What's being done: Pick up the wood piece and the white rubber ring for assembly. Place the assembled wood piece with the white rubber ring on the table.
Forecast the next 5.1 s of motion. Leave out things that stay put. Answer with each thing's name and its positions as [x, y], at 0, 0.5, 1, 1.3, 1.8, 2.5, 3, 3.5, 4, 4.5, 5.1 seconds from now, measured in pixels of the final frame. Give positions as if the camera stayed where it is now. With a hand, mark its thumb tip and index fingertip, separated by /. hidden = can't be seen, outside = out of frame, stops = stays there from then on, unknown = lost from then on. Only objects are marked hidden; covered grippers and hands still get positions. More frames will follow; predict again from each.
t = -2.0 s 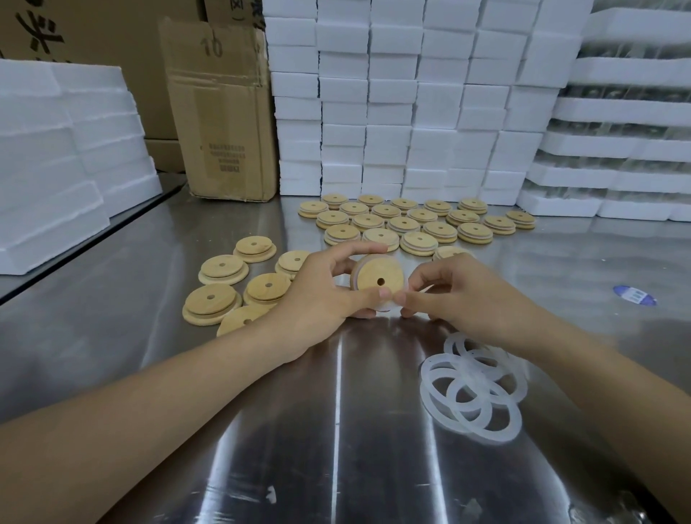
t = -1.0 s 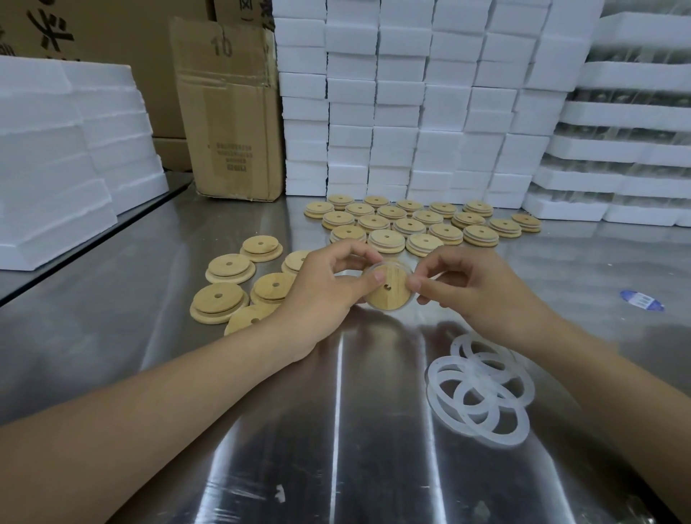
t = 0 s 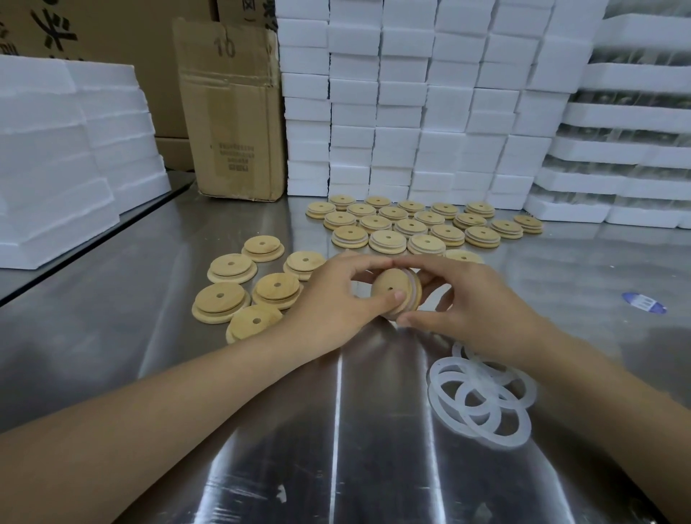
round wooden lid with hole: [396, 293] [424, 294] [408, 258] stops
round wooden lid with hole: [304, 265] [304, 265] [304, 265] [304, 265] [354, 280] [392, 310] [391, 278] [393, 286] stops
white rubber ring: hidden hidden hidden hidden hidden [460, 383] [427, 337] [402, 312] [397, 306] [391, 297] [395, 295]
left hand: [399, 294]/[398, 258] [396, 298]/[406, 275] [398, 299]/[408, 280] [404, 312]/[413, 291] [360, 294]/[358, 285] [408, 323]/[403, 291] [394, 300]/[387, 256] [406, 300]/[398, 265] [382, 303]/[405, 264] [384, 281]/[406, 266] [386, 280]/[402, 268]
right hand: [396, 322]/[387, 262] [418, 305]/[431, 286] [425, 293]/[425, 252] [422, 295]/[419, 270] [422, 298]/[416, 282] [443, 365]/[439, 357] [430, 313]/[435, 312] [412, 292]/[419, 293] [411, 290]/[414, 283] [408, 284]/[413, 286] [412, 280]/[415, 280]

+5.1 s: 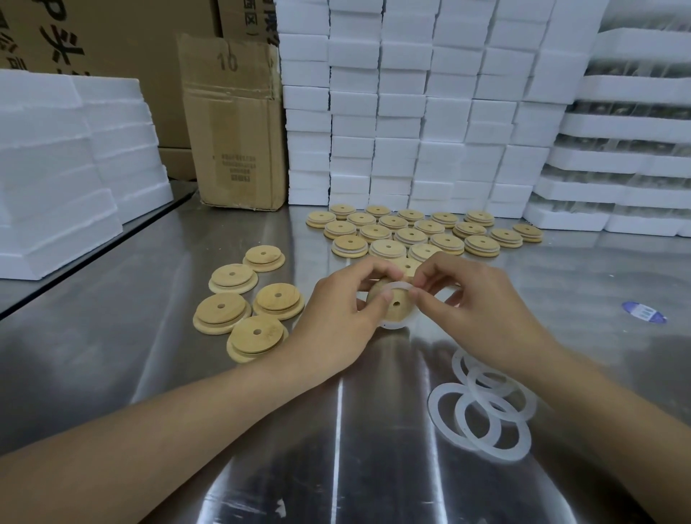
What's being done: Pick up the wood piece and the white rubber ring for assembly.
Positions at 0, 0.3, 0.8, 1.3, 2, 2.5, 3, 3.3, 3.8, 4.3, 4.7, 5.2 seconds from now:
round wooden lid with hole: [393, 303] [394, 304] [397, 304] [397, 303] [395, 301] [396, 302] [395, 301] [409, 302] [405, 305] [399, 286] [399, 305] [400, 307]
white rubber ring: [394, 306] [396, 306] [398, 306] [397, 306] [395, 302] [399, 301] [396, 301] [412, 300] [408, 304] [400, 286] [400, 305] [400, 304]
left hand: [386, 291]/[401, 279] [389, 290]/[393, 284] [390, 289]/[395, 287] [385, 285]/[395, 283] [383, 282]/[387, 281] [386, 284]/[390, 282] [384, 282]/[391, 276] [402, 303]/[403, 267] [402, 312]/[412, 270] [394, 290]/[396, 255] [397, 290]/[400, 268] [399, 288]/[401, 272]
right hand: [411, 291]/[414, 291] [410, 289]/[412, 289] [412, 285]/[415, 288] [413, 284]/[415, 289] [415, 290]/[419, 297] [419, 296]/[425, 302] [413, 309]/[422, 323] [426, 288]/[426, 295] [419, 281]/[421, 291] [423, 279]/[425, 295] [409, 288]/[417, 293] [418, 289]/[426, 292]

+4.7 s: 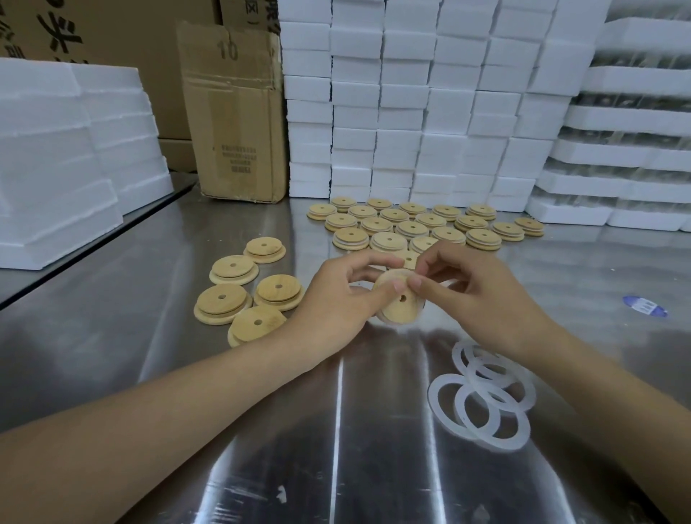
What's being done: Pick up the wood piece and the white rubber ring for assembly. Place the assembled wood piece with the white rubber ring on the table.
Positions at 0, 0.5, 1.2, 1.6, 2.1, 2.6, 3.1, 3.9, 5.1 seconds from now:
left hand: [398, 281]/[401, 260] [401, 280]/[402, 263] [399, 283]/[402, 274] [402, 283]/[407, 271] [400, 283]/[404, 268] [398, 281]/[405, 269] [387, 274]/[387, 271] [386, 275]/[386, 273] [373, 265]/[380, 257]
right hand: [411, 280]/[418, 284] [420, 281]/[427, 284] [409, 282]/[410, 284] [414, 274]/[418, 282] [409, 283]/[409, 286] [412, 278]/[417, 286] [413, 282]/[415, 288] [406, 306]/[422, 315] [461, 261]/[486, 243]

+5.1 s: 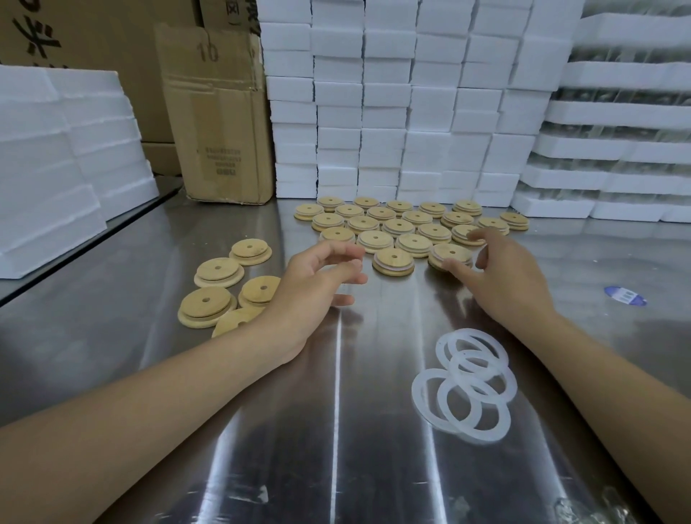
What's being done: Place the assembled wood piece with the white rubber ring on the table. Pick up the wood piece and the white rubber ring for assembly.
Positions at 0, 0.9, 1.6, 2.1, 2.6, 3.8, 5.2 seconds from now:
round wooden lid with hole: [250, 251] hidden [258, 233] [364, 258] [381, 293] [378, 287] [375, 289]
white rubber ring: [465, 354] [465, 354] [463, 357] [446, 331] [383, 296] [384, 294] [379, 293]
left hand: [357, 263]/[364, 255] [302, 251]/[315, 223] [265, 235]/[269, 223] [379, 285]/[365, 228] [383, 263]/[390, 262] [370, 269]/[374, 274] [367, 273]/[364, 280]
right hand: [445, 257]/[470, 238] [435, 281]/[434, 260] [444, 335]/[447, 335] [446, 311]/[445, 303] [400, 276]/[404, 281] [394, 272]/[394, 279] [397, 282]/[403, 292]

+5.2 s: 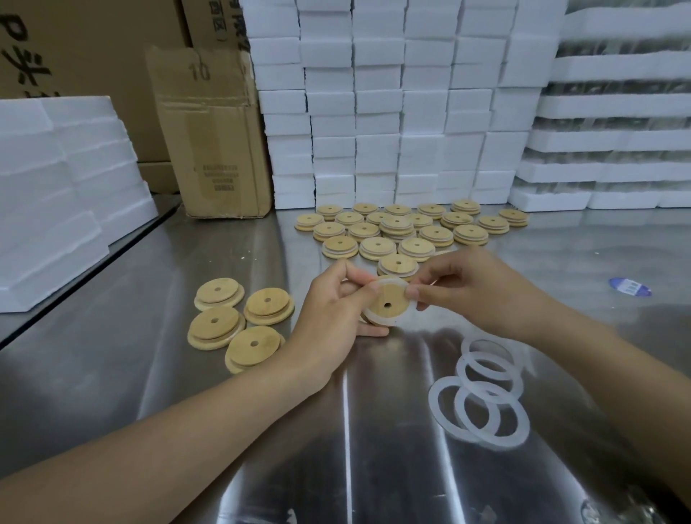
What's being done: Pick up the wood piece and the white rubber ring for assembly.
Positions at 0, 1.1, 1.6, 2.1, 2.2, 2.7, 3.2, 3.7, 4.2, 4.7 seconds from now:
round wooden lid with hole: [387, 301] [411, 290] [402, 278] [399, 303] [395, 298] [394, 288] [385, 305] [401, 305] [394, 302] [404, 311]
white rubber ring: [387, 300] [410, 291] [402, 276] [399, 302] [394, 297] [394, 288] [386, 306] [402, 304] [396, 302] [405, 307]
left hand: [375, 283]/[372, 290] [401, 303]/[404, 283] [390, 289]/[391, 270] [406, 316]/[405, 291] [402, 309]/[401, 286] [398, 300]/[398, 276] [384, 280]/[393, 271] [393, 282]/[400, 273] [397, 289]/[393, 273] [406, 295]/[410, 279]
right hand: [406, 290]/[412, 299] [418, 261]/[419, 266] [425, 266]/[428, 273] [411, 283]/[413, 286] [409, 283]/[415, 284] [421, 275]/[423, 285] [406, 296]/[422, 312] [427, 289]/[439, 305] [410, 302]/[425, 306] [429, 293]/[435, 299]

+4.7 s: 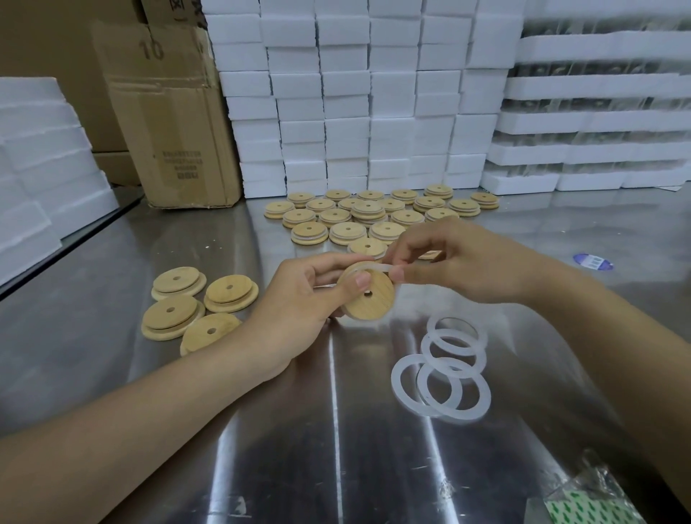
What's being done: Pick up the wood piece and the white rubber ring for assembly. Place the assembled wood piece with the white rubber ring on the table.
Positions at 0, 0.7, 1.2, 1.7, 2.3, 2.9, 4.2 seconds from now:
round wooden lid with hole: [367, 292] [354, 287] [349, 287] [341, 281] [411, 250] [398, 256] [399, 249]
white rubber ring: [368, 287] [354, 286] [349, 287] [341, 281] [411, 252] [398, 258] [399, 252]
left hand: [367, 274]/[373, 258] [355, 272]/[358, 261] [346, 266]/[349, 257] [340, 260]/[340, 252] [340, 263]/[350, 259] [340, 265]/[350, 260] [318, 291]/[328, 276]
right hand: [393, 272]/[400, 279] [379, 287]/[388, 289] [369, 292]/[383, 289] [357, 288]/[373, 304] [435, 248]/[439, 253] [399, 276]/[408, 276] [430, 326]/[435, 320]

